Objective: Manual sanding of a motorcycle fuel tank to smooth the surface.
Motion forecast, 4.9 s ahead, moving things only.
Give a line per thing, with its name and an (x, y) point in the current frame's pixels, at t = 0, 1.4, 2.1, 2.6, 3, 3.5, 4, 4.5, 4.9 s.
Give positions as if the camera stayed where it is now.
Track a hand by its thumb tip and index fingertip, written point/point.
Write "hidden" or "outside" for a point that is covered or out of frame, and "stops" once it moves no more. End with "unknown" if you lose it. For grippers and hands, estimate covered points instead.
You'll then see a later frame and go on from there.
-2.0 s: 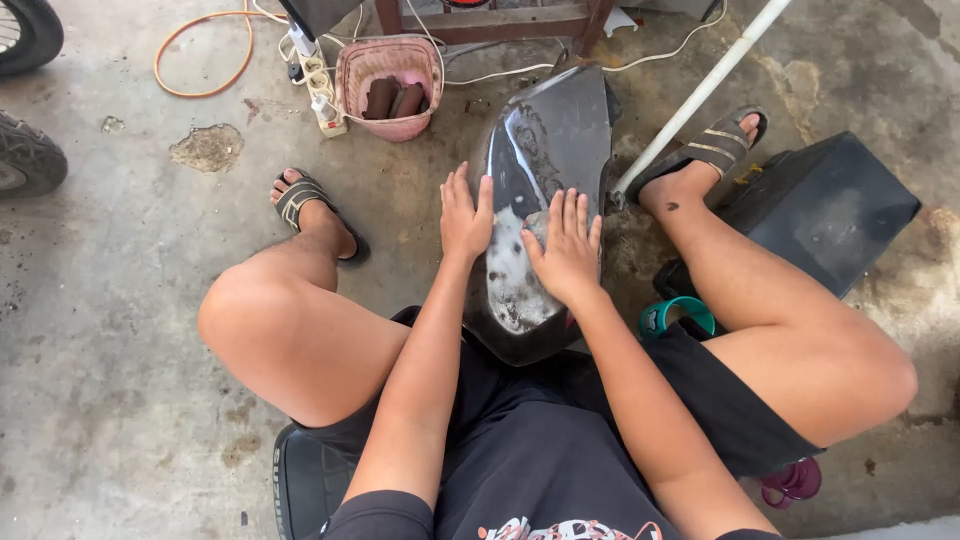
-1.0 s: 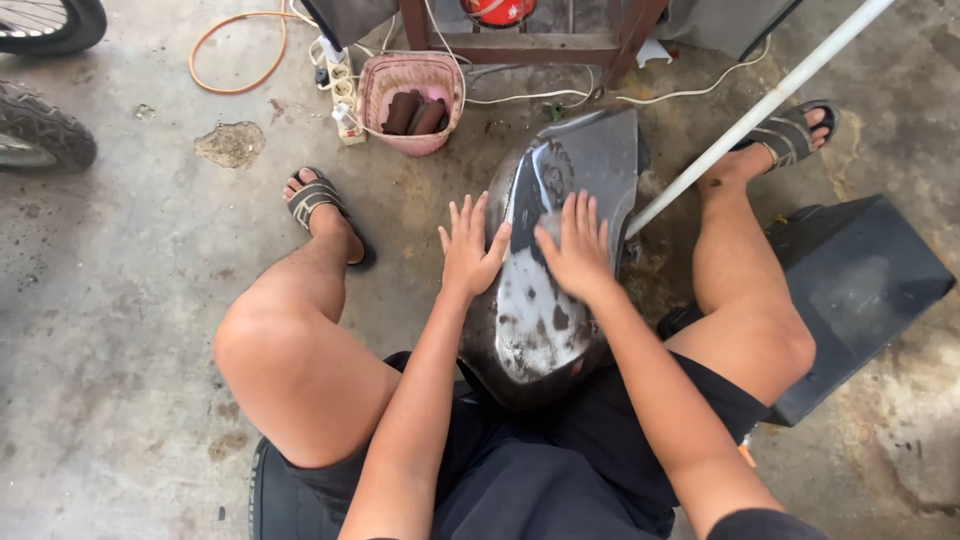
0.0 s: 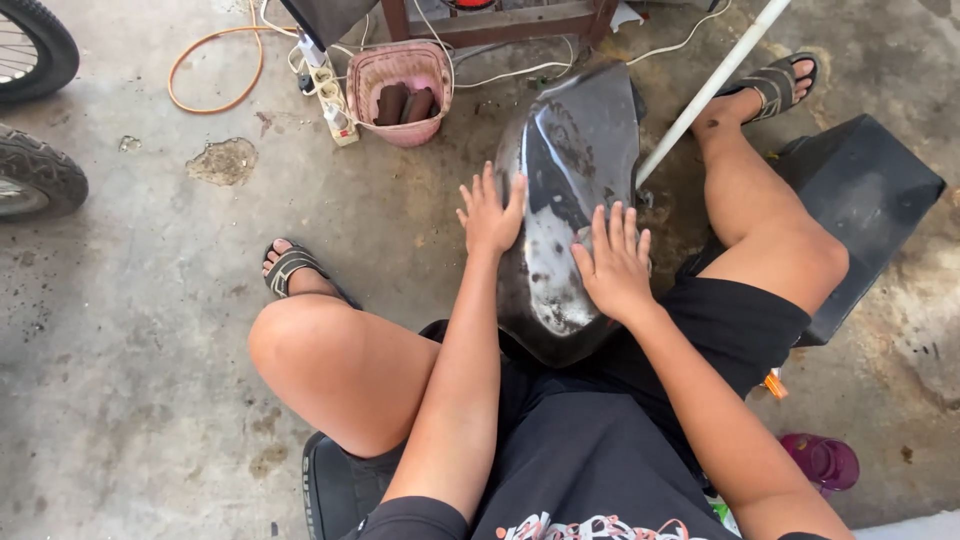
dark metal motorcycle fuel tank: (567, 213) (581, 225) (586, 230) (584, 232) (574, 228) (579, 229) (577, 234) stops
small gray sandpaper piece: (602, 249) (597, 203) (598, 188) (604, 224) (606, 260) (605, 233) (594, 201) (597, 198) (613, 259)
left hand: (523, 176)/(489, 166) (541, 184)/(504, 169) (557, 190)/(514, 169) (553, 192)/(510, 172) (527, 187)/(488, 175) (538, 187)/(498, 172) (543, 194)/(500, 175) (557, 199)/(512, 174) (544, 194)/(502, 176)
right hand: (574, 244)/(598, 209) (570, 190)/(588, 160) (571, 171)/(590, 142) (577, 210)/(593, 178) (577, 249)/(591, 212) (576, 218)/(588, 186) (565, 186)/(581, 157) (569, 183)/(584, 153) (585, 248)/(596, 213)

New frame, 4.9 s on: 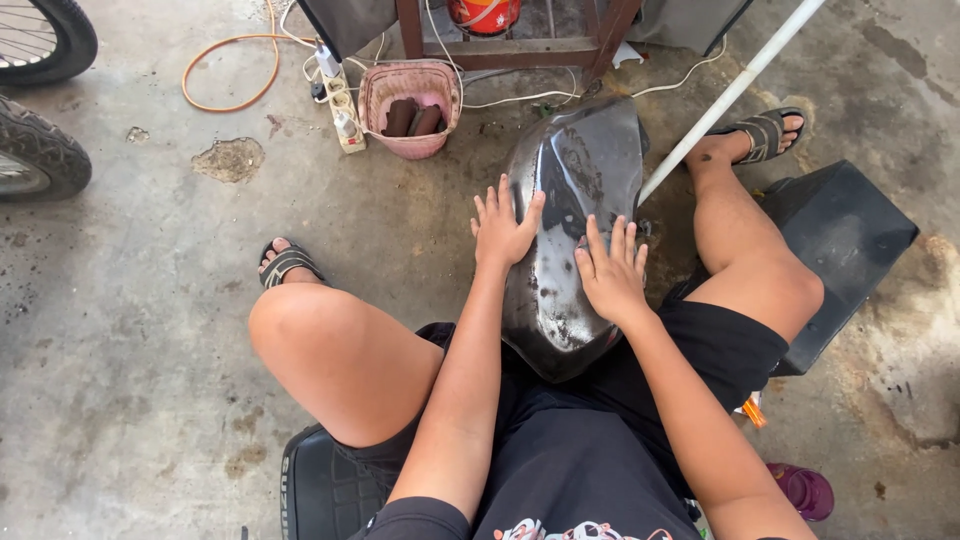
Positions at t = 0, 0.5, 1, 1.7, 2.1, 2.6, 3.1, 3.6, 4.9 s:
small gray sandpaper piece: (603, 260) (584, 229) (576, 209) (594, 224) (605, 231) (613, 260) (613, 255) (598, 215) (600, 218)
left hand: (544, 194)/(505, 178) (536, 196)/(495, 179) (538, 198)/(496, 179) (550, 198)/(507, 181) (567, 204)/(521, 182) (564, 202)/(519, 182) (557, 196)/(513, 180) stops
right hand: (578, 247)/(590, 217) (557, 215)/(569, 186) (551, 196)/(565, 168) (568, 209)/(578, 182) (580, 216)/(590, 189) (588, 248)/(597, 216) (587, 241)/(595, 210) (573, 201)/(584, 173) (575, 205)/(587, 178)

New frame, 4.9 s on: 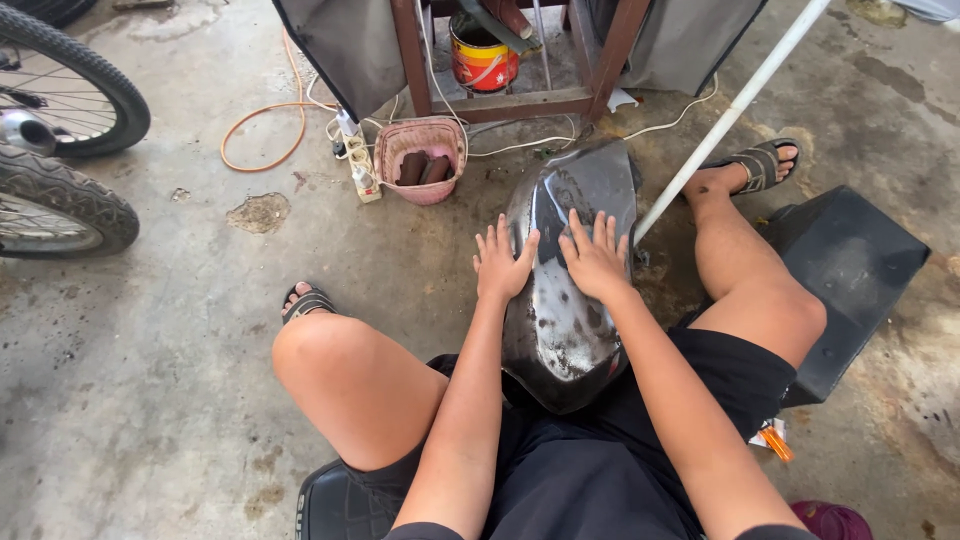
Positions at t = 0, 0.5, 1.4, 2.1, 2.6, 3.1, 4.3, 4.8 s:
small gray sandpaper piece: (586, 246) (582, 236) (581, 250) (577, 252) (570, 237) (588, 262) (584, 260) (558, 207)
right hand: (561, 235)/(572, 211) (555, 221)/(569, 200) (553, 239)/(578, 219) (549, 245)/(573, 223) (543, 227)/(568, 207) (563, 248)/(585, 225) (557, 249)/(580, 220) (531, 198)/(552, 174)

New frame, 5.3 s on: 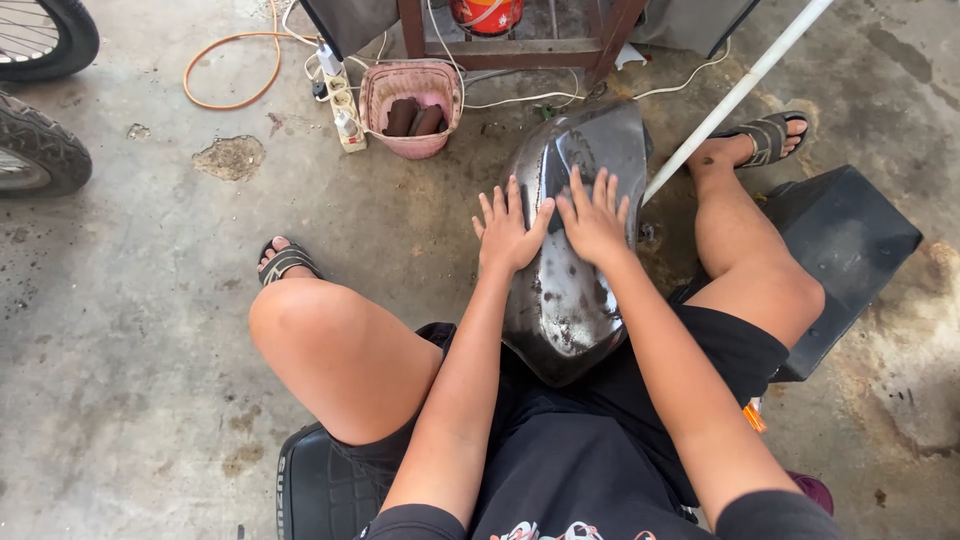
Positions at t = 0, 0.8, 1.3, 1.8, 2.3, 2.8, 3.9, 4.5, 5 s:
small gray sandpaper piece: (585, 208) (578, 202) (589, 252) (573, 201) (567, 175) (592, 233) (573, 180) (564, 171) (580, 237)
right hand: (558, 196)/(574, 168) (552, 190)/(563, 163) (563, 244)/(572, 212) (545, 190)/(558, 162) (541, 166)/(554, 141) (566, 222)/(576, 193) (546, 169)/(559, 145) (538, 161)/(550, 138) (554, 224)/(564, 195)

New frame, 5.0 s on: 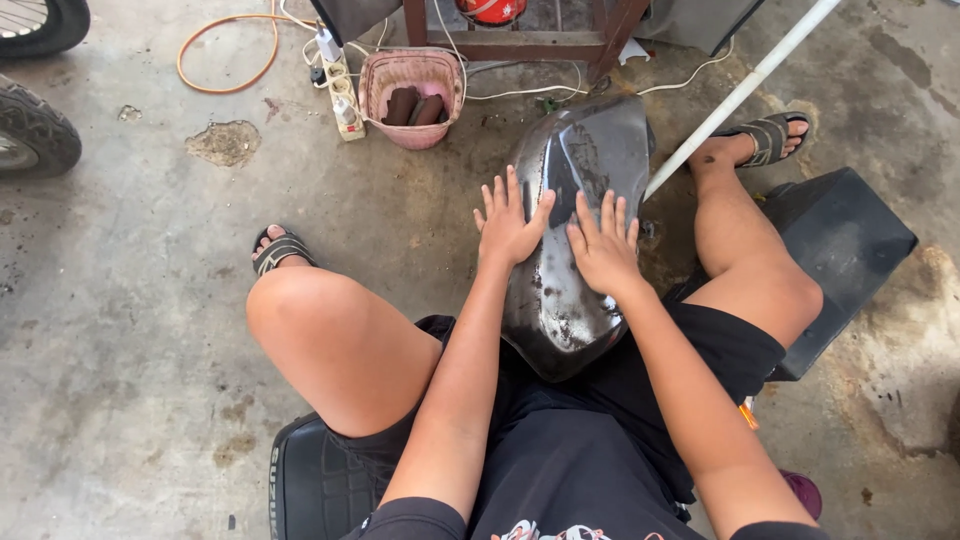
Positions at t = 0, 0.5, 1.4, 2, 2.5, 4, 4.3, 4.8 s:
small gray sandpaper piece: (595, 235) (576, 176) (584, 194) (572, 161) (594, 236) (587, 239) (567, 170) (591, 239)
right hand: (570, 222)/(580, 192) (548, 164)/(562, 139) (557, 182)/(571, 155) (544, 152)/(559, 128) (568, 221)/(581, 192) (563, 226)/(575, 197) (540, 159)/(554, 135) (565, 226)/(577, 198)

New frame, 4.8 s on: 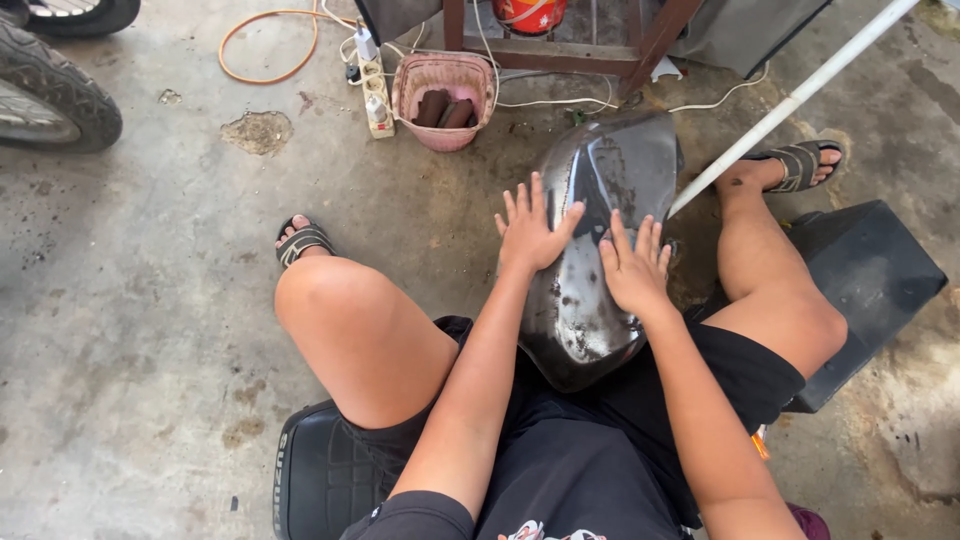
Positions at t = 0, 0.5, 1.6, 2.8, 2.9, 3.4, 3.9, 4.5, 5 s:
small gray sandpaper piece: (627, 253) (609, 206) (621, 238) (611, 203) (616, 237) (600, 177) (613, 227) (620, 241) (600, 167)
right hand: (602, 239)/(615, 212) (585, 192)/(602, 166) (595, 224)/(616, 196) (585, 189)/(603, 164) (592, 222)/(607, 194) (576, 164)/(595, 142) (587, 214)/(604, 186) (595, 227)/(612, 200) (575, 154)/(593, 132)

